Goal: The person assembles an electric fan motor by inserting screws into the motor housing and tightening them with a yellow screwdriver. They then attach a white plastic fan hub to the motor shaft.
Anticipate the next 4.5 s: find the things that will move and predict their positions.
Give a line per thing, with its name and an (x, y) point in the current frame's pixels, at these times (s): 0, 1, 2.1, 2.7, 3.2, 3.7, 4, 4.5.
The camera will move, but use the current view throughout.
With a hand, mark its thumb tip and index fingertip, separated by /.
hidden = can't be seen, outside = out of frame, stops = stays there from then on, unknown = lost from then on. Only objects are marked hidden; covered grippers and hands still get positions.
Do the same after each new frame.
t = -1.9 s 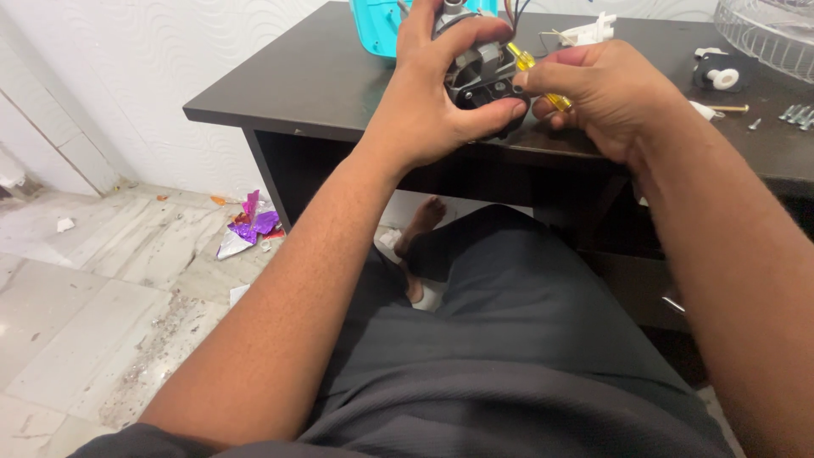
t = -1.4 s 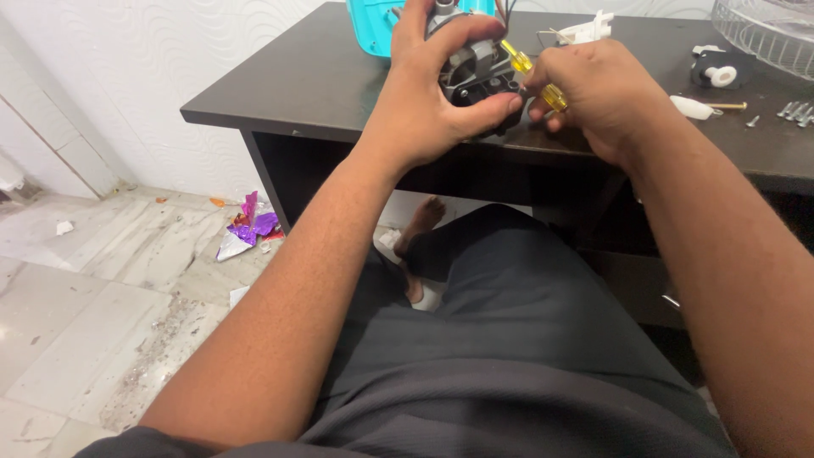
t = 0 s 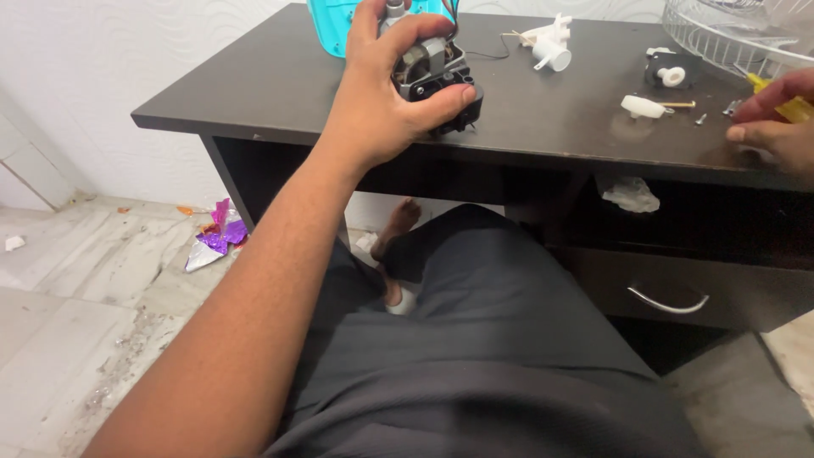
yellow screwdriver: (778, 99) (637, 81) (555, 111) stops
right hand: (738, 131)/(744, 120) (657, 119)/(628, 97) (758, 88)/(756, 82) (747, 96)/(751, 92) (744, 101)/(759, 97) (732, 7)/(737, 8) (513, 87)/(516, 70) (481, 101)/(486, 87)

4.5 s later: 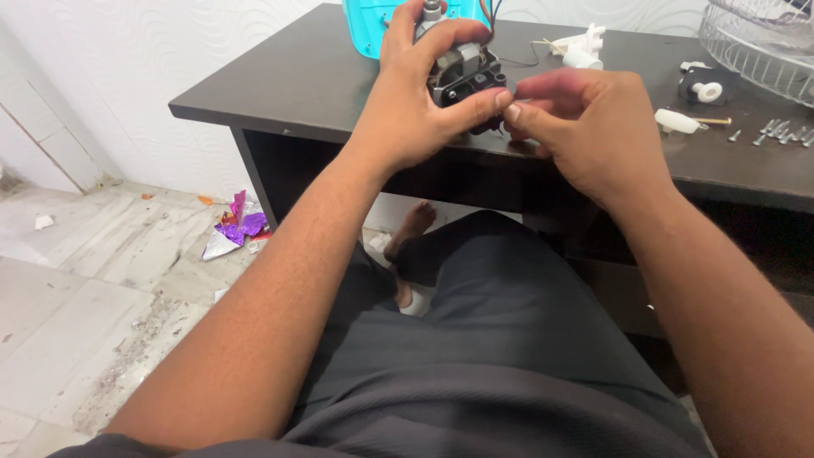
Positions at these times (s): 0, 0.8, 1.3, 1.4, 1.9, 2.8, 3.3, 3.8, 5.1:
yellow screwdriver: (589, 122) (589, 122) (589, 122) (589, 122) (589, 122) (593, 122) (594, 121) (588, 104) (572, 107)
small silver screw: hidden (523, 69) (505, 76) (506, 76) (506, 75) (510, 72) (504, 78) (503, 82) (500, 75)
left hand: (499, 104)/(479, 37) (502, 124)/(482, 34) stops
right hand: (512, 111)/(517, 97) (535, 71)/(530, 66) (520, 71)/(516, 66) (520, 72)/(516, 65) (520, 77)/(522, 60) (522, 65)/(527, 72) (598, 133)/(620, 131) (576, 106)/(591, 96) (564, 112)/(585, 101)

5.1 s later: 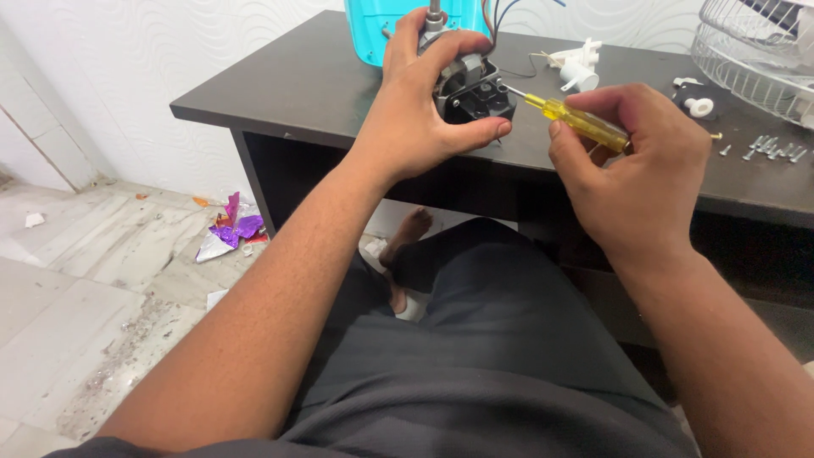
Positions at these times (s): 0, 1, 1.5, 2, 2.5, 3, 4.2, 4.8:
yellow screwdriver: (570, 117) (562, 128) (563, 119) (571, 113) (553, 101) (569, 102) (574, 105) (579, 105)
left hand: (501, 135)/(484, 48) (501, 137)/(479, 51) (507, 129)/(488, 50) (517, 140)/(487, 53) stops
right hand: (562, 121)/(583, 111) (545, 126)/(564, 111) (580, 97)/(551, 126) (558, 116)/(577, 102) (562, 103)/(567, 107) (575, 75)/(577, 107) (585, 93)/(584, 116) (581, 108)/(604, 113)

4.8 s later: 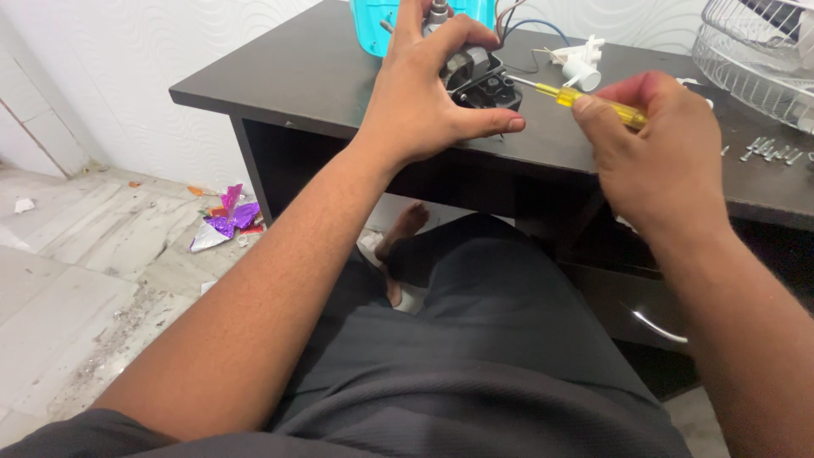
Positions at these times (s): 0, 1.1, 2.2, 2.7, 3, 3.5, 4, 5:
yellow screwdriver: (580, 102) (575, 105) (565, 97) (576, 98) (565, 113) (538, 131) stops
left hand: (517, 130)/(488, 47) (488, 131)/(482, 41) (479, 126)/(477, 50) (483, 125)/(478, 38) (449, 114)/(477, 30) (448, 115)/(477, 28) (452, 116)/(477, 28) (457, 132)/(479, 30)
right hand: (582, 105)/(605, 111) (595, 90)/(584, 132) (579, 80)/(562, 119) (595, 82)/(569, 118) (580, 109)/(575, 115) (533, 139)/(541, 108) (531, 136)/(540, 105) (535, 138)/(559, 124)

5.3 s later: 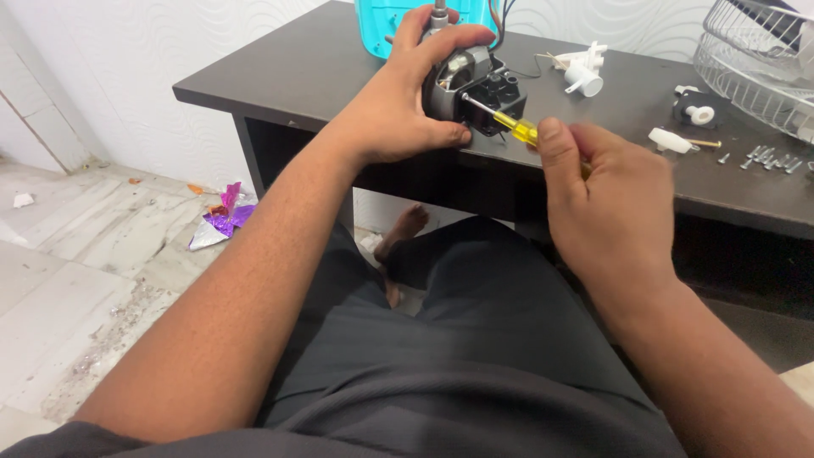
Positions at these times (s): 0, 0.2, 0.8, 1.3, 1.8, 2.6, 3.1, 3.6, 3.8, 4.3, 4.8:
electric fan motor: (472, 83) (474, 82) (478, 84) (479, 85) (480, 77) (481, 78) (481, 80) (484, 86) (484, 84) (492, 88) (489, 92)
yellow screwdriver: (533, 136) (543, 135) (547, 137) (544, 129) (554, 125) (551, 127) (545, 130) (557, 138) (554, 137) (560, 159) (560, 158)
small silver screw: (464, 97) (467, 98) (472, 97) (472, 96) (473, 87) (473, 88) (475, 91) (484, 101) (484, 101) (491, 112) (490, 117)
left hand: (464, 143)/(486, 35) (464, 144)/(488, 36) (469, 141)/(492, 41) (481, 143)/(492, 44) (488, 149)/(486, 37) (481, 137)/(486, 35) (480, 135)/(487, 36) (488, 143)/(500, 47) (490, 143)/(502, 48) (506, 156)/(511, 61) (506, 155)/(511, 68)
right hand: (545, 125)/(554, 141) (545, 146)/(578, 123) (546, 149)/(579, 126) (560, 125)/(570, 141) (556, 134)/(584, 120) (548, 132)/(576, 126) (542, 125)/(572, 128) (552, 137)/(562, 145) (560, 130)/(553, 152) (556, 163)/(567, 161) (570, 139)/(554, 171)

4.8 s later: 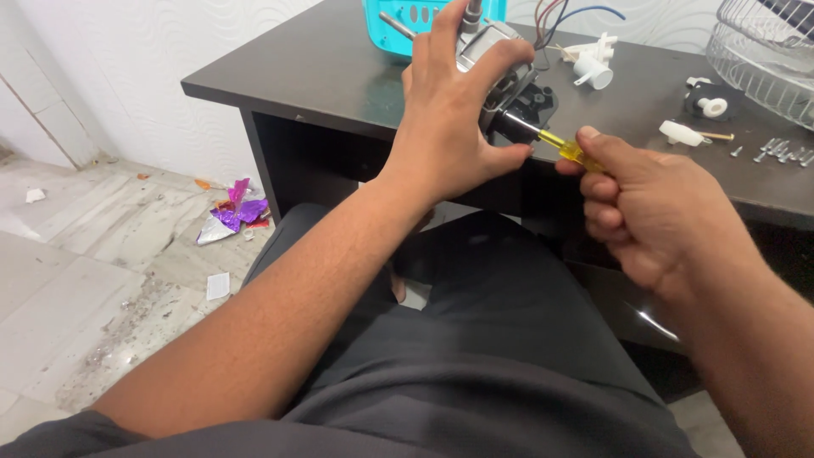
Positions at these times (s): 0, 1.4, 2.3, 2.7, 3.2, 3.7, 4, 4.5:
electric fan motor: (504, 87) (496, 80) (498, 82) (490, 70) (470, 51) (410, 6) (409, 12) (413, 16)
yellow screwdriver: (576, 154) (622, 156) (577, 115) stops
small silver screw: (505, 112) (498, 87) (498, 87) (498, 87) hidden hidden hidden hidden
left hand: (519, 151)/(528, 61) (525, 143)/(513, 35) (498, 144)/(508, 25) (491, 125)/(495, 11) (494, 101)/outside (444, 35)/outside (438, 36)/outside (452, 54)/outside
right hand: (588, 135)/(570, 167) (640, 149)/(613, 171) (569, 126)/(572, 103) (570, 126)/(578, 99) (568, 126)/(576, 103) (569, 127)/(575, 108) (569, 127)/(577, 104) (754, 157)/(757, 152)

